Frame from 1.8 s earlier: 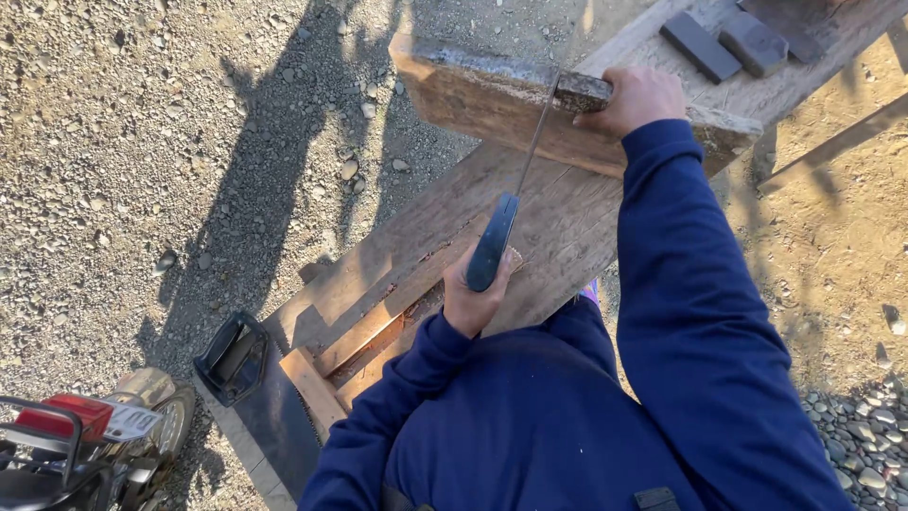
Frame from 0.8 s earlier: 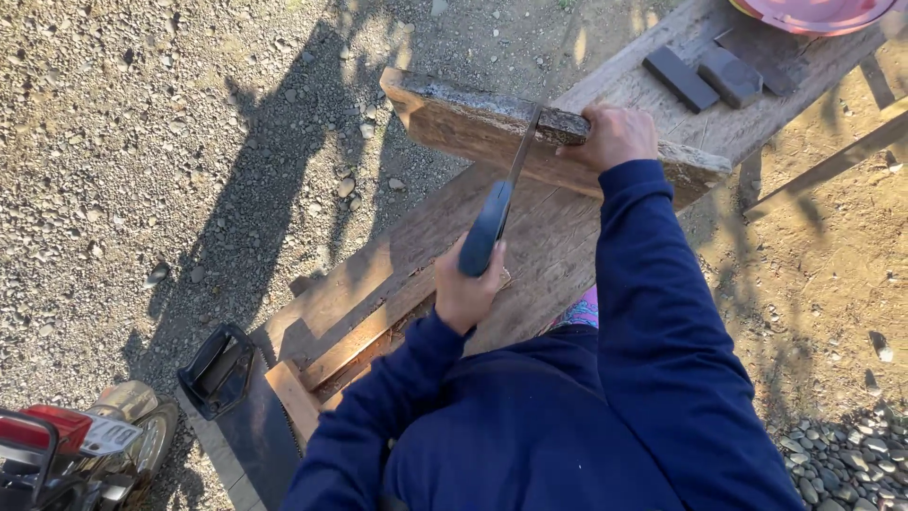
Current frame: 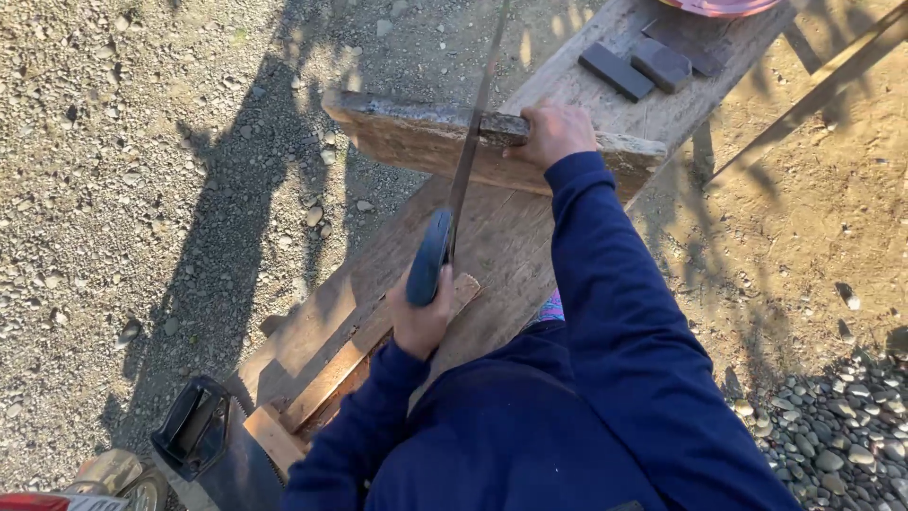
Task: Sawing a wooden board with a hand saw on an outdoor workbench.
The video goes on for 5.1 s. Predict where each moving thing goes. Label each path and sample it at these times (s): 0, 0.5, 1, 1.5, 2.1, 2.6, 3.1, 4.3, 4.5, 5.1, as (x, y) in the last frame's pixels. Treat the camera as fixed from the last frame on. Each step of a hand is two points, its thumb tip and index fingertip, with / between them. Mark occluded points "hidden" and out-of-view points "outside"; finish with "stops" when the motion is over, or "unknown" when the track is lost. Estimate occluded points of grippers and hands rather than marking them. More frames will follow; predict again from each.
hand saw with blue handle: (464, 170) (459, 217) (479, 130) (455, 224) (454, 216) (472, 124) (448, 224) (471, 118) (464, 179) (471, 130)
left hand: (448, 270)/(441, 262) (433, 361)/(427, 357) (467, 219)/(462, 217) (423, 362)/(419, 358) (430, 349)/(425, 345) (465, 205)/(458, 203) (424, 358)/(417, 348) (459, 209)/(455, 204) (453, 282)/(446, 274) (455, 227)/(452, 222)
right hand: (506, 157)/(526, 119) (514, 147)/(537, 118) (511, 153)/(534, 120) (511, 151)/(535, 108) (511, 135)/(532, 106) (506, 150)/(528, 118) (507, 136)/(532, 87) (506, 144)/(532, 118) (510, 141)/(535, 116) (507, 142)/(530, 110)

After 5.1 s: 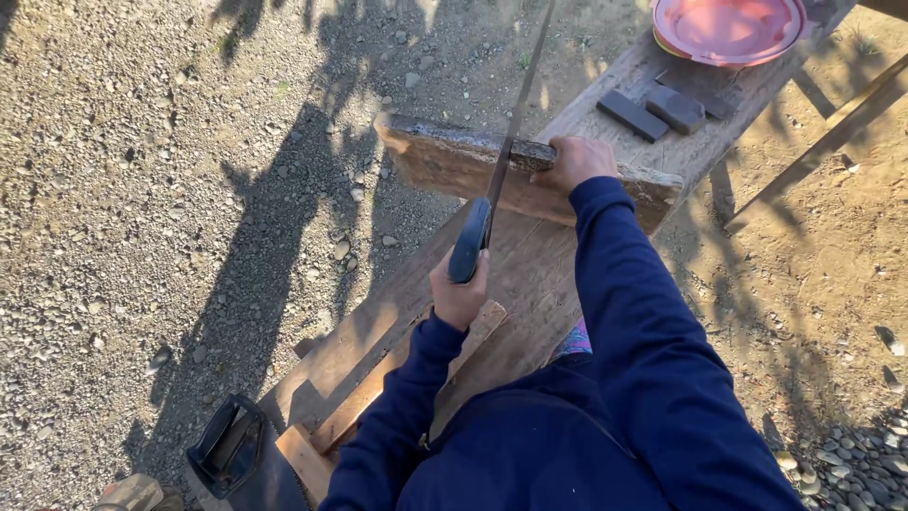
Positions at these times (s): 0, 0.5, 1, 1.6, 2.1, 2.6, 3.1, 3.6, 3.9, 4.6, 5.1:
hand saw with blue handle: (501, 168) (481, 249) (494, 197) (495, 184) (479, 247) (490, 199) (480, 227) (484, 232) (485, 209) (484, 221) (487, 213)
left hand: (485, 254)/(482, 249) (447, 391)/(444, 393) (482, 290)/(478, 282) (483, 265)/(480, 262) (452, 379)/(448, 372) (473, 292)/(469, 281) (456, 341)/(450, 332) (466, 344)/(461, 339) (469, 302)/(462, 296) (461, 339)/(457, 338) (468, 327)/(460, 313)
right hand: (532, 178)/(553, 151) (536, 173)/(560, 134) (533, 182)/(553, 146) (529, 191)/(551, 158) (532, 181)/(555, 141) (531, 185)/(555, 150) (533, 186)/(554, 145) (535, 175)/(559, 141) (532, 186)/(554, 152) (533, 182)/(553, 142) (533, 177)/(555, 139)

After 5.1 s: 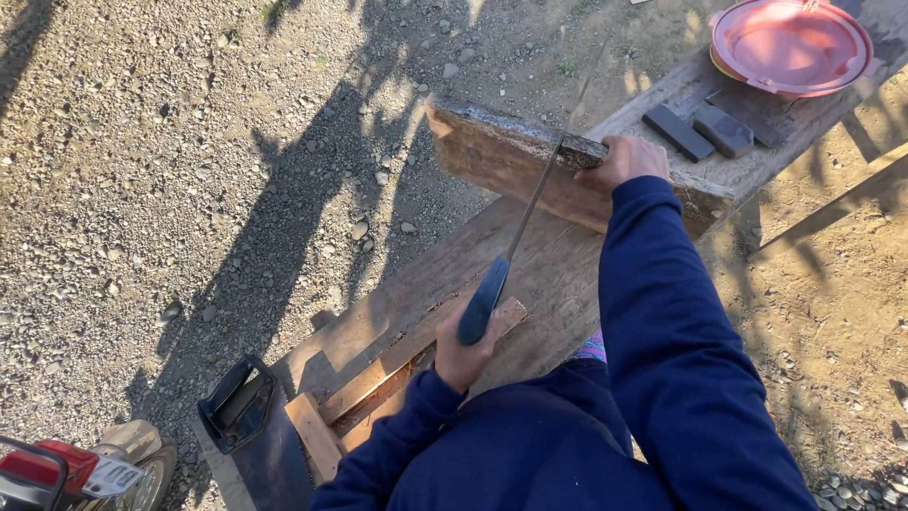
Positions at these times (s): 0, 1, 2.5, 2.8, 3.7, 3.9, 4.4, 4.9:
hand saw with blue handle: (531, 207) (526, 212) (522, 222) (533, 199) (541, 183) (546, 171) (539, 195) (535, 205)
left hand: (497, 318)/(490, 303) (479, 335)/(475, 326) (475, 350)/(472, 342) (493, 297)/(488, 287) (507, 270)/(501, 259) (517, 256)/(513, 250) (502, 295)/(495, 287) (494, 318)/(488, 309)

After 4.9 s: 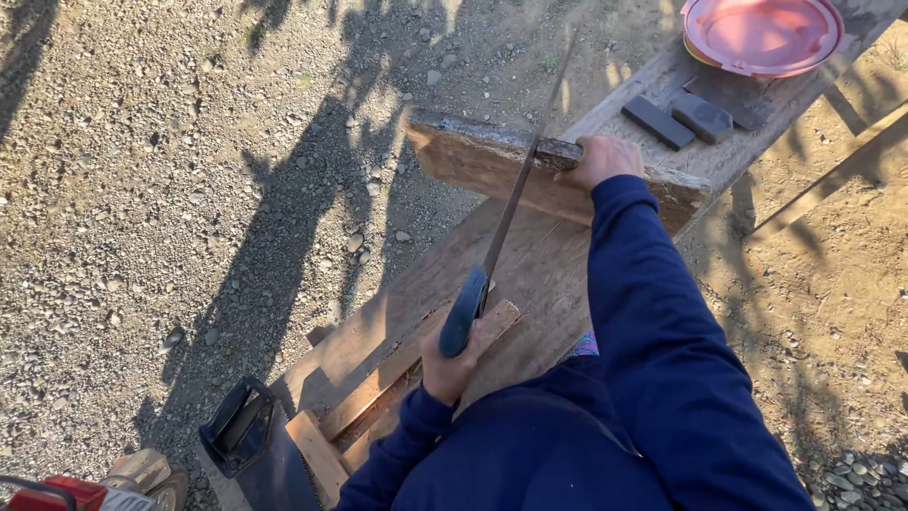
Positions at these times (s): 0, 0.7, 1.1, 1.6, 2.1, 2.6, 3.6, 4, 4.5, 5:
hand saw with blue handle: (511, 209) (514, 198) (502, 224) (509, 212) (521, 184) (509, 214) (514, 202) (514, 209) (520, 183) (508, 230)
left hand: (480, 322)/(473, 314) (496, 291)/(492, 287) (470, 345)/(467, 338) (479, 327)/(474, 315) (497, 269)/(493, 258) (480, 329)/(476, 317) (490, 295)/(486, 288) (485, 320)/(478, 306) (502, 268)/(498, 262) (474, 357)/(471, 354)

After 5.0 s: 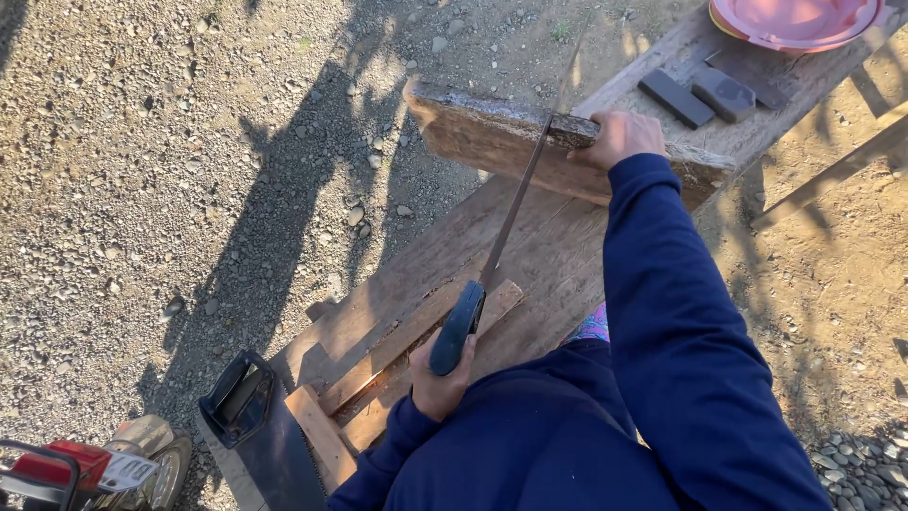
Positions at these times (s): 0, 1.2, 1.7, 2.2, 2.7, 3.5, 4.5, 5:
hand saw with blue handle: (514, 212) (523, 188) (506, 233) (526, 181) (512, 209) (528, 162) (534, 167) (536, 159)
rough wooden board with bark edge: (559, 149) (553, 174) (556, 166) (547, 192) (551, 170) (553, 163) (548, 153) (551, 149)
left hand: (474, 342)/(471, 339) (500, 285)/(493, 277) (469, 361)/(464, 356) (492, 285)/(488, 273) (472, 328)/(468, 319) (511, 245)/(507, 242) (505, 266)/(500, 258) (504, 271)/(501, 272)
right hand: (570, 162)/(592, 122) (563, 191)/(585, 163) (564, 179)/(589, 150) (555, 217)/(573, 190) (556, 196)/(579, 168) (555, 176)/(575, 153) (568, 162)/(581, 139) (575, 160)/(586, 138)

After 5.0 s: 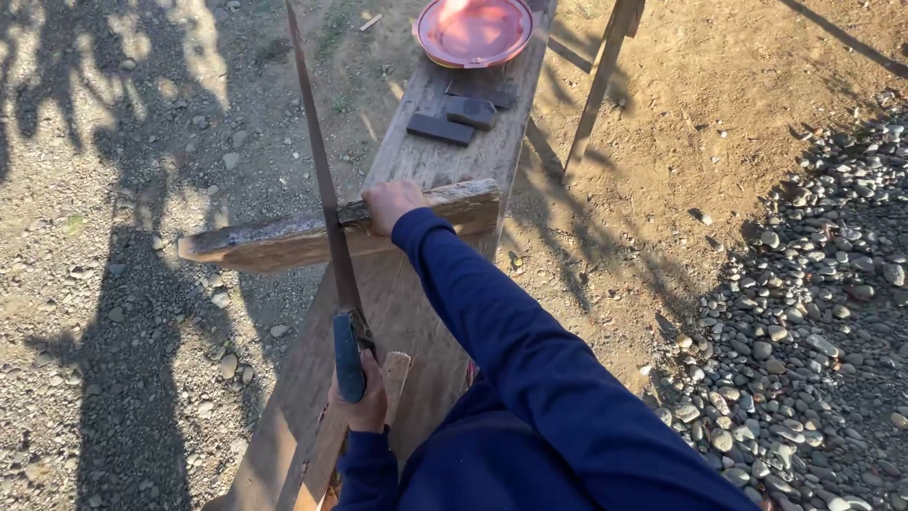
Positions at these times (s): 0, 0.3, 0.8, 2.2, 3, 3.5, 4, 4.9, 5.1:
hand saw with blue handle: (338, 244) (339, 251) (340, 257) (346, 250) (347, 248) (347, 244) (348, 240) (338, 250) (339, 278)
left hand: (367, 355)/(366, 356) (372, 354)/(370, 358) (378, 355)/(373, 351) (382, 345)/(377, 339) (382, 340)/(379, 341) (381, 339)/(375, 333) (385, 338)/(380, 334) (371, 352)/(370, 353) (370, 411)/(367, 407)
right hand: (373, 226)/(371, 205) (376, 218)/(370, 205) (368, 226)/(368, 205) outside outside unknown

